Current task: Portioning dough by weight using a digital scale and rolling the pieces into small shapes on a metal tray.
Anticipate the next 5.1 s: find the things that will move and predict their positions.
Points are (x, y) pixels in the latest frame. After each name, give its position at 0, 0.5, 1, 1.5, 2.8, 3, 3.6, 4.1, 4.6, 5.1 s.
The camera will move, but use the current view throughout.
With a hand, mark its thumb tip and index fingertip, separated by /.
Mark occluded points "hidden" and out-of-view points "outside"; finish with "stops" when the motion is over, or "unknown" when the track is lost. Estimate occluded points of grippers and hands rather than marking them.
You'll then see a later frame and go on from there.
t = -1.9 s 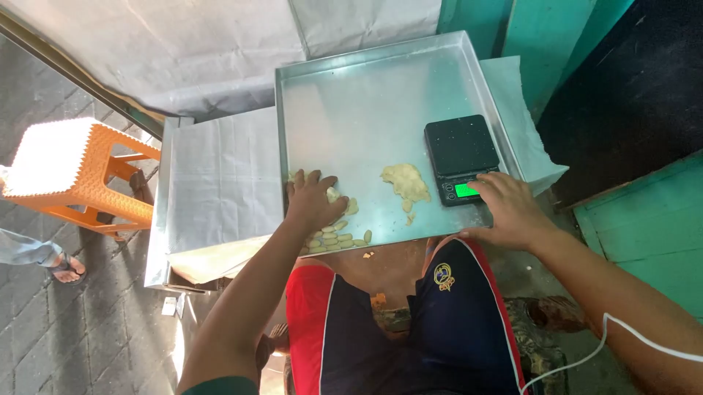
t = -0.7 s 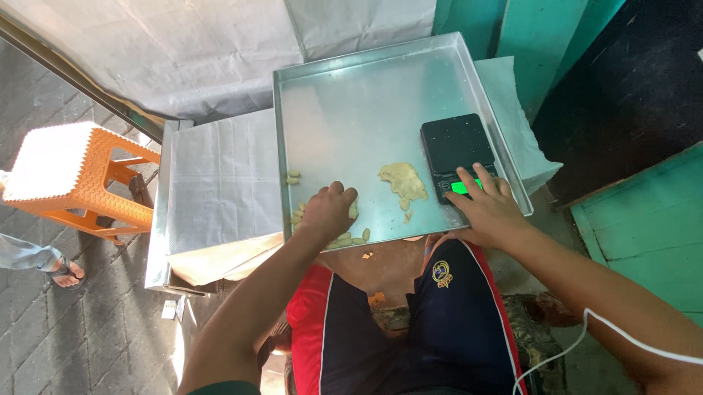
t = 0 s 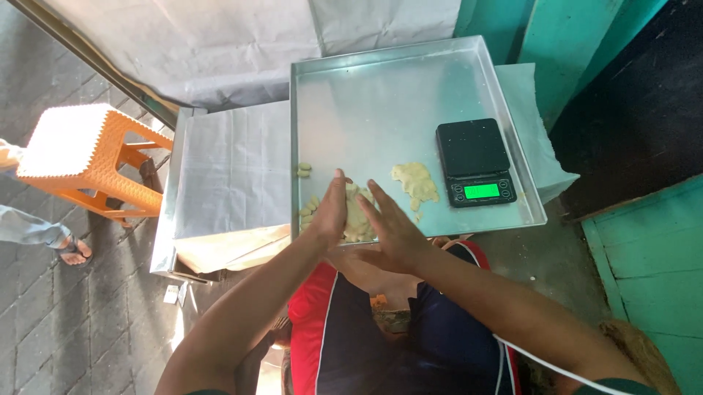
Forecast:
lump of pale dough: (355, 214) (359, 215) (373, 197) (341, 222) (386, 196) (381, 194) (369, 192) (361, 220) (345, 219) (344, 219)
left hand: (337, 171)/(354, 189) (351, 190)/(364, 199) (308, 179)/(307, 174) (314, 184)/(315, 179) (352, 221)/(355, 200) (364, 205)/(345, 183) (376, 189)/(368, 169) (349, 209)/(353, 197) (330, 246)/(326, 221) (333, 240)/(327, 227)
right hand: (349, 254)/(356, 195) (347, 228)/(352, 210) (363, 203)/(368, 184) (330, 242)/(326, 217) (367, 215)/(387, 166) (362, 213)/(384, 167) (367, 200)/(374, 183) (355, 230)/(359, 202) (350, 239)/(336, 194) (352, 225)/(345, 208)

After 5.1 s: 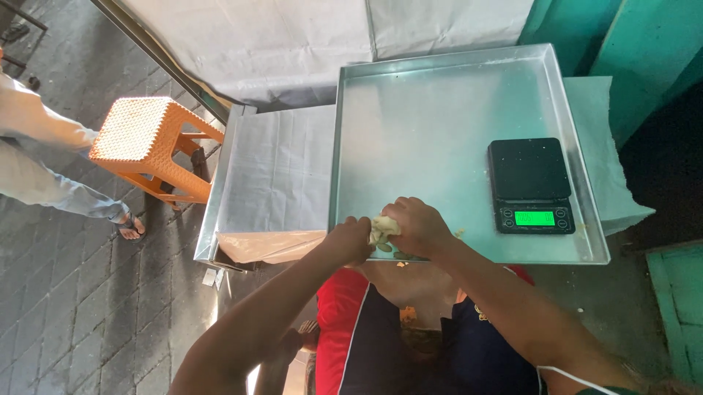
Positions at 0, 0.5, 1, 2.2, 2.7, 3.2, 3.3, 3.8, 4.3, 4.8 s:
lump of pale dough: (383, 229) (404, 231) (399, 231) (422, 253) (424, 251) (427, 235) (426, 242) (422, 262) (421, 254) (421, 248)
square metal tray: (458, 154) (458, 155) (457, 161) (454, 199) stops
left hand: (370, 250)/(365, 235) (376, 265)/(377, 254) (373, 271)/(378, 270) (442, 277)/(408, 227) (435, 264)/(418, 239) (433, 256)/(416, 230) (437, 252)/(420, 224) (430, 264)/(415, 237) (436, 264)/(418, 235) (430, 262)/(419, 234)
right hand: (391, 236)/(386, 218) (398, 253)/(405, 222) (396, 234)/(402, 220) (430, 257)/(434, 252) (474, 252)/(467, 234) unknown

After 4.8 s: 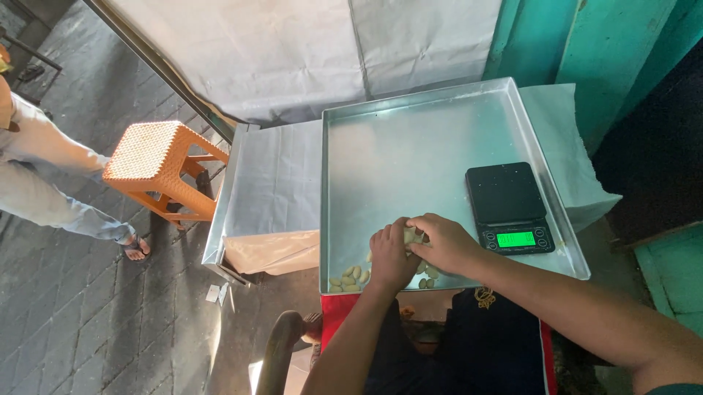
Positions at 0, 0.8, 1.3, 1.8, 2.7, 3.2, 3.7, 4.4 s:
lump of pale dough: (411, 237) (398, 250) (409, 244) (420, 242) (440, 244) (439, 245) (438, 244) (432, 242)
small dough piece: hidden (419, 243) (444, 205) (506, 186) (504, 200) stops
left hand: (420, 249)/(408, 226) (418, 247)/(415, 236) (427, 254)/(415, 221) (428, 265)/(418, 230) (428, 251)/(415, 228) (424, 250)/(413, 228) stops
right hand: (410, 245)/(408, 228) (416, 246)/(418, 245) (450, 211)/(445, 202) (511, 187)/(504, 184) (535, 186)/(531, 182) (529, 187)/(524, 183) (527, 189)/(523, 185) (431, 248)/(427, 241)

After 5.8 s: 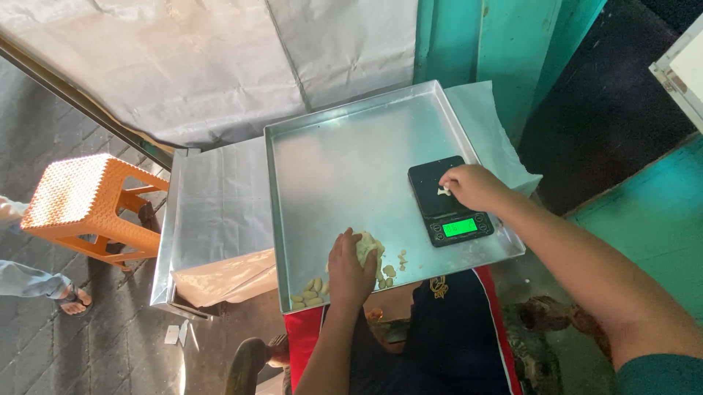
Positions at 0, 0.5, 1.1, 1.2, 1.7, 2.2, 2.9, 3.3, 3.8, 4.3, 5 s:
lump of pale dough: (366, 248) (353, 265) stops
small dough piece: (444, 191) (378, 213) (350, 231) (359, 232) (385, 222) (391, 221) (411, 223) (414, 233) (409, 230) (415, 240) (419, 250)
left hand: (375, 254)/(361, 239) (376, 226)/(373, 211) (359, 230)/(360, 228) (363, 231)/(367, 230) (356, 231)/(359, 224) (339, 233)/(354, 225) (329, 242)/(346, 237) (342, 244)/(348, 237) (335, 245)/(342, 239) (347, 251)/(351, 244) (360, 262)/(364, 243)
right hand: (446, 185)/(443, 187) (386, 209)/(376, 204) (362, 234)/(356, 231) (370, 233)/(363, 229) (393, 223)/(388, 213) (395, 218)/(388, 215) (418, 223)/(405, 223) (414, 228)/(407, 232) (412, 232)/(405, 230) (419, 240)/(412, 235) (420, 252)/(416, 247)

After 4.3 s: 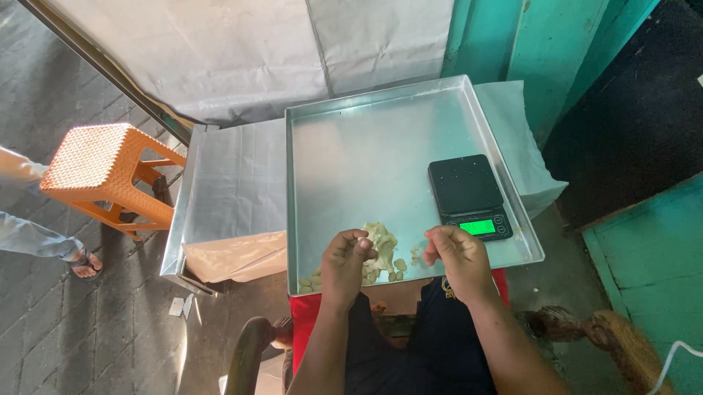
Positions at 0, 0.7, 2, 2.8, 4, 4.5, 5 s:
small dough piece: (432, 235) (436, 244) (413, 262) (430, 246) (417, 254) (384, 269) (369, 265)
left hand: (361, 239)/(365, 233) (373, 251)/(379, 233) (408, 264)/(407, 255) (378, 250)/(383, 248) (358, 240)/(376, 236) (339, 281)/(386, 254) (321, 258)/(357, 237)
right hand: (436, 235)/(429, 229) (436, 247)/(432, 241) (419, 268)/(414, 257) (433, 250)/(428, 244) (420, 261)/(413, 243) (378, 285)/(393, 285) (374, 264)/(378, 229)

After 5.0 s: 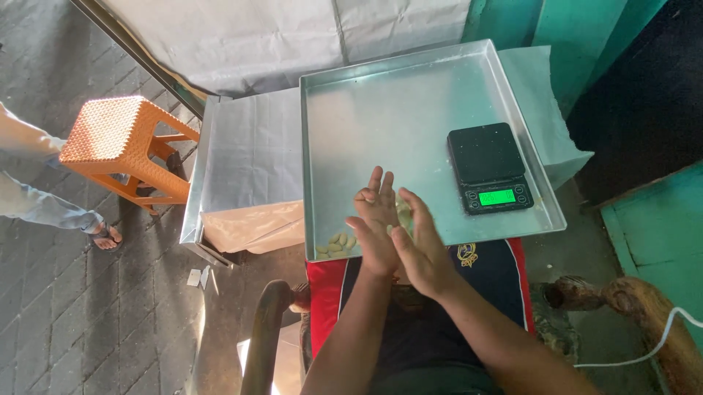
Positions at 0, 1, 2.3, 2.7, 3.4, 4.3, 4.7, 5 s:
small dough piece: (390, 229) hidden (427, 214) (426, 233) (410, 222) (424, 222) (431, 223) (432, 225)
left hand: (342, 222)/(377, 203) (371, 235)/(387, 171) (401, 214)/(410, 209) (416, 227)/(424, 227) (401, 225)/(399, 208) (420, 227)/(416, 219) (423, 227)/(427, 216) (427, 234)/(428, 221)
right hand: (397, 226)/(400, 193) (428, 187)/(439, 135) (426, 220)/(433, 214) (423, 236)/(427, 226) (416, 230)/(420, 216) (432, 231)/(431, 225) (434, 233)/(435, 226) (434, 235)/(439, 211)

